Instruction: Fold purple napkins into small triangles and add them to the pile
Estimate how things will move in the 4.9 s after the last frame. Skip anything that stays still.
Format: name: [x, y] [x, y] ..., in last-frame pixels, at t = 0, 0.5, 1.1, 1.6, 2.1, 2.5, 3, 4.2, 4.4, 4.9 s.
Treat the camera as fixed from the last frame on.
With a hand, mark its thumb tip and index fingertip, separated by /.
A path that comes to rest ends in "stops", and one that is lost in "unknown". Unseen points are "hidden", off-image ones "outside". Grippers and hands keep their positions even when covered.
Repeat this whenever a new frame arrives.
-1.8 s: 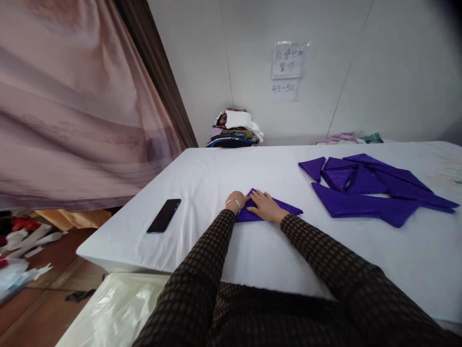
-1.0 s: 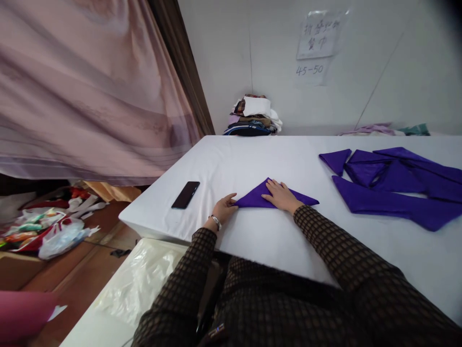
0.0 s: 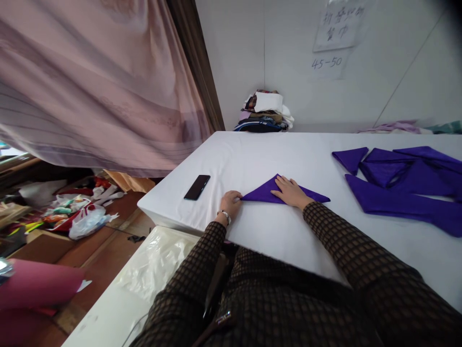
left hand: [238, 201]/[243, 199] [247, 198]/[248, 198] [279, 193]/[276, 182] stops
right hand: [271, 191]/[274, 180] [271, 189]/[273, 179] [273, 189]/[273, 179] [283, 188]/[285, 177] [331, 178]/[324, 178] [323, 200]/[321, 198] [322, 199]/[324, 202] [271, 186]/[272, 177] [275, 185]/[276, 175] [272, 191]/[272, 181]

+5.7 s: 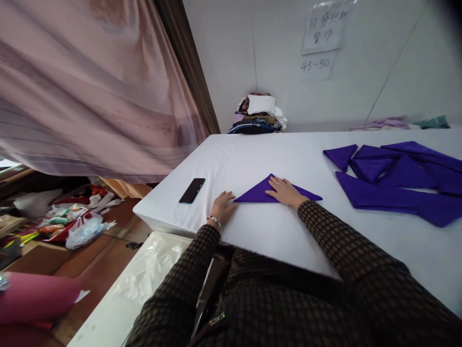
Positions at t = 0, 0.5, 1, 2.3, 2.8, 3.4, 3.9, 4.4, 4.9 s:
left hand: [235, 203]/[235, 197] [238, 205]/[239, 205] [236, 204]/[241, 206] [276, 199]/[270, 186] [281, 190]/[278, 178] [280, 191]/[272, 178] [280, 192]/[272, 179] [280, 192]/[272, 179] [275, 193]/[274, 181]
right hand: [266, 192]/[266, 182] [269, 192]/[268, 182] [270, 192]/[268, 182] [270, 192]/[268, 181] [271, 190]/[267, 180] [281, 184]/[279, 176] [295, 181]/[295, 174] [291, 191]/[290, 179] [268, 191]/[268, 177]

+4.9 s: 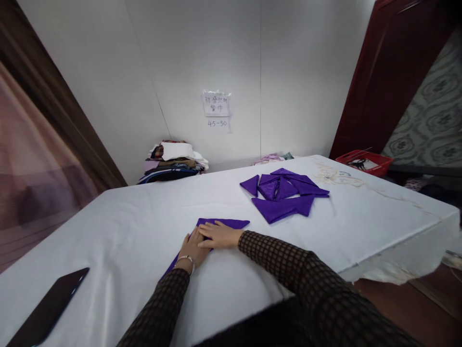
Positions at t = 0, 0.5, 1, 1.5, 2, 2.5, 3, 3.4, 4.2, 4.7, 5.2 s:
left hand: [209, 242]/[206, 228] [206, 237]/[204, 227] [215, 226]/[215, 220] [188, 230]/[182, 225] [210, 246]/[202, 233] [209, 246]/[201, 231] [208, 247]/[200, 232] [207, 248]/[200, 233] [218, 242]/[213, 228] [212, 238]/[206, 226] [212, 238]/[205, 226]
right hand: [198, 245]/[197, 228] [204, 242]/[203, 227] [207, 243]/[200, 225] [204, 245]/[204, 227] [205, 243]/[205, 227] [231, 226]/[230, 214] [200, 246]/[198, 231] [219, 236]/[216, 222] [220, 237]/[216, 224] [206, 235]/[203, 225] [203, 230]/[202, 222]

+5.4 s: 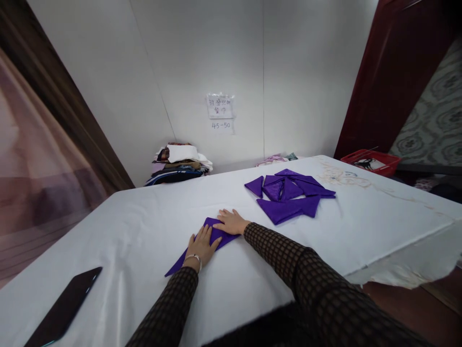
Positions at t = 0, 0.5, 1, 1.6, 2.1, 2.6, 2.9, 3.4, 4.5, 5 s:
left hand: [219, 239]/[211, 228] [209, 240]/[207, 230] [163, 253]/[164, 246] [179, 262]/[176, 248] [196, 257]/[191, 242] [209, 240]/[205, 228] [214, 245]/[208, 234] [215, 247]/[209, 234] unknown
right hand: [212, 227]/[214, 220] [211, 244]/[209, 230] unknown

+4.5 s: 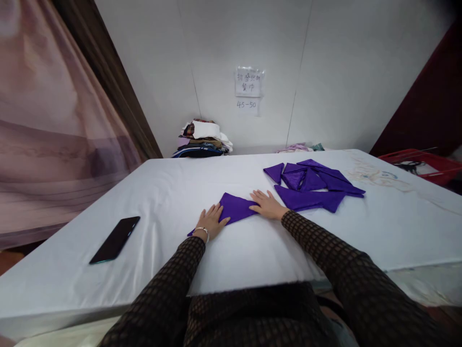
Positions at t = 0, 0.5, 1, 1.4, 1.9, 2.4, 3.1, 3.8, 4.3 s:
right hand: [249, 208]/[248, 195] [251, 219]/[247, 204] [219, 214]/[217, 201] [219, 214]/[219, 203] [221, 216]/[221, 204] unknown

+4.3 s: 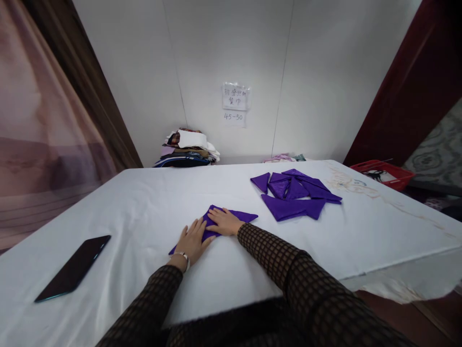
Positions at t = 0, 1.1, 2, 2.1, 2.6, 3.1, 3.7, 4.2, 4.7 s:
left hand: [212, 236]/[208, 222] [219, 230]/[210, 218] [220, 230]/[210, 219] [220, 230]/[210, 219] [218, 230]/[209, 218] [219, 230]/[210, 218] [220, 231]/[211, 219] [219, 231]/[211, 217] [175, 250]/[173, 238]
right hand: [205, 229]/[205, 216] [204, 220]/[203, 215] [224, 227]/[222, 215] [232, 224]/[230, 212] [229, 239]/[225, 223] [229, 231]/[226, 214] [239, 226]/[237, 211] [205, 224]/[204, 216] [205, 227]/[205, 216]

